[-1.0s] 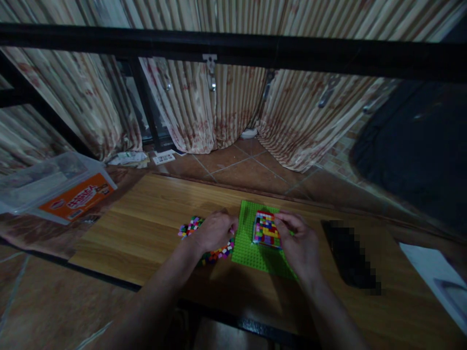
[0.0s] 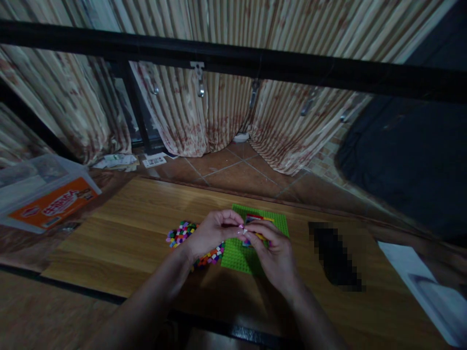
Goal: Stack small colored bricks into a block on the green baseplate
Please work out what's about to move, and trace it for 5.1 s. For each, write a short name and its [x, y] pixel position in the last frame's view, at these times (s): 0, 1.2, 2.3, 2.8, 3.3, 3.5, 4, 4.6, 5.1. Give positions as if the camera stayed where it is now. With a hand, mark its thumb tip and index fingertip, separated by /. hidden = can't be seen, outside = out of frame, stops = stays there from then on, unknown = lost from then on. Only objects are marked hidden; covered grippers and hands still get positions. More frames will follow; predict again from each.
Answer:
small pink brick: [242, 230] [254, 240] [248, 231] [249, 231] [250, 229] [251, 231] [262, 240] [255, 239] hidden
left hand: [250, 233]/[244, 227] [241, 226]/[241, 225] [252, 231]/[253, 235] [254, 227]/[250, 234] [254, 227]/[251, 233] [255, 227]/[250, 236] [243, 224]/[238, 233] [225, 225]/[225, 231] [209, 219]/[210, 223]
right hand: [248, 233]/[242, 233] [255, 237]/[254, 242] [253, 234]/[247, 229] [253, 234]/[247, 230] [254, 233]/[249, 228] [253, 233]/[248, 230] [266, 243]/[261, 241] [260, 239]/[257, 240] [260, 242]/[257, 239]

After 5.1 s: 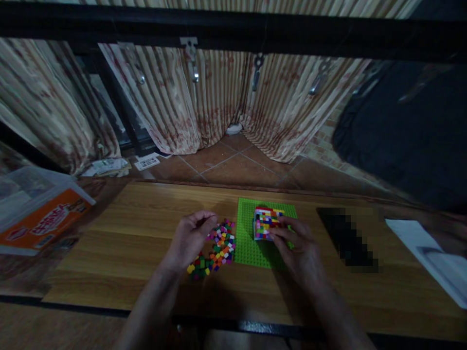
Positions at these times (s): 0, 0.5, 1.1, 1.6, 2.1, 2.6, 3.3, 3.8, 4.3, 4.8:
small dark brick: hidden hidden [230, 252] [285, 234] [272, 231] [275, 233] hidden hidden hidden hidden
left hand: [219, 218]/[220, 221] [200, 213]/[202, 215] [211, 217]/[214, 218] [232, 224]/[235, 226] [244, 233]/[247, 232] [242, 231]/[245, 231] [237, 232]/[244, 233] [218, 222]/[225, 223] [209, 218]/[215, 219] [212, 219]/[218, 221]
right hand: [275, 236]/[270, 233] [236, 255]/[232, 250] [234, 253]/[230, 254] [287, 237]/[283, 237] [277, 232]/[274, 232] [279, 233]/[275, 234] [282, 239]/[272, 233] [281, 241]/[273, 232] [231, 266]/[231, 263] [231, 261]/[229, 262]

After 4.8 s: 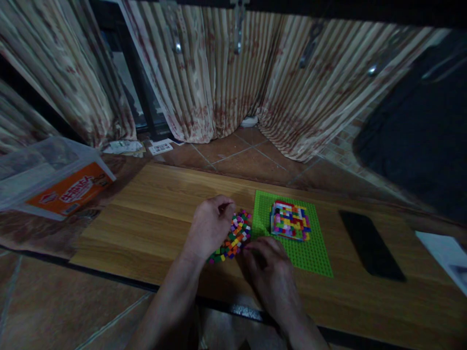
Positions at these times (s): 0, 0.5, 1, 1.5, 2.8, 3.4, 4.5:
small purple brick: [244, 250] [280, 233] [299, 229] [295, 229] hidden hidden hidden
right hand: [248, 250]/[245, 251] [282, 240]/[278, 231] [305, 232]/[301, 227] [295, 230]/[296, 226] [306, 229]/[306, 222] [245, 247]/[238, 234] [264, 238]/[263, 235]

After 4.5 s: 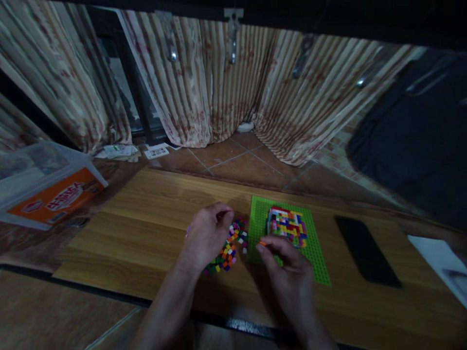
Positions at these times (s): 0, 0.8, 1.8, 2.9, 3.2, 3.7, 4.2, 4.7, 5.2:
small orange brick: [261, 243] [295, 234] [296, 237] hidden hidden hidden hidden hidden hidden
left hand: [231, 213]/[236, 216] [236, 214]/[238, 217] [237, 216]/[240, 219] [238, 217]/[243, 221] [240, 217]/[243, 221] [239, 217]/[244, 220] [238, 216]/[243, 219] [238, 218]/[242, 221] [242, 217]/[245, 221]
right hand: [261, 247]/[260, 243] [298, 237]/[295, 235] [297, 237]/[297, 236] [300, 235]/[306, 225] [299, 234]/[309, 224] [268, 250]/[264, 245] [244, 252]/[237, 250] [242, 255]/[236, 252] [303, 239]/[296, 234]

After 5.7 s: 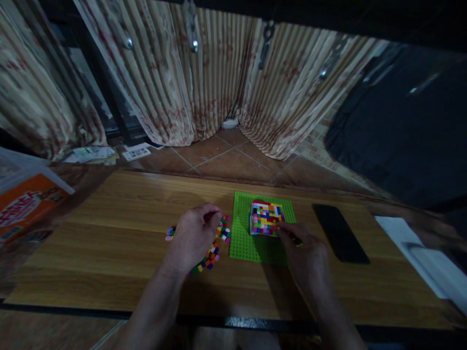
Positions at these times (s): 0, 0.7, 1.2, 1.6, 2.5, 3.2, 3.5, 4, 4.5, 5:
small blue-violet brick: hidden hidden hidden hidden [222, 238] [284, 227] [284, 226] [283, 227] [283, 228] hidden
right hand: [280, 228]/[276, 227] [283, 226]/[284, 221] [280, 226]/[284, 221] [282, 226]/[286, 220] [228, 242]/[220, 240] [289, 232]/[285, 230] [289, 230]/[284, 225] [289, 231]/[279, 228] [287, 230]/[283, 222] [287, 230]/[286, 221]

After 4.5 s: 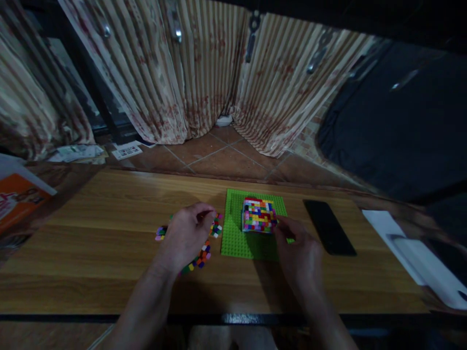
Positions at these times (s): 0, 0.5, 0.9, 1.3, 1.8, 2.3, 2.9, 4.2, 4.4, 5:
small green brick: hidden hidden hidden hidden hidden hidden hidden [245, 225] [247, 227] [284, 225]
left hand: [216, 213]/[219, 216] [215, 214]/[219, 217] [214, 214]/[218, 218] [214, 215]/[218, 217] [211, 213]/[216, 216] [208, 213]/[214, 215] [208, 212]/[214, 214] [243, 229]/[253, 229] [244, 229]/[251, 227] [241, 224]/[243, 220]
right hand: [278, 226]/[274, 218] [278, 226]/[277, 218] [276, 223]/[281, 216] [275, 223]/[282, 215] [270, 225]/[272, 219] [219, 241]/[212, 241] [218, 240]/[211, 240] [248, 228]/[244, 222] [251, 231]/[245, 227] [288, 226]/[283, 225]

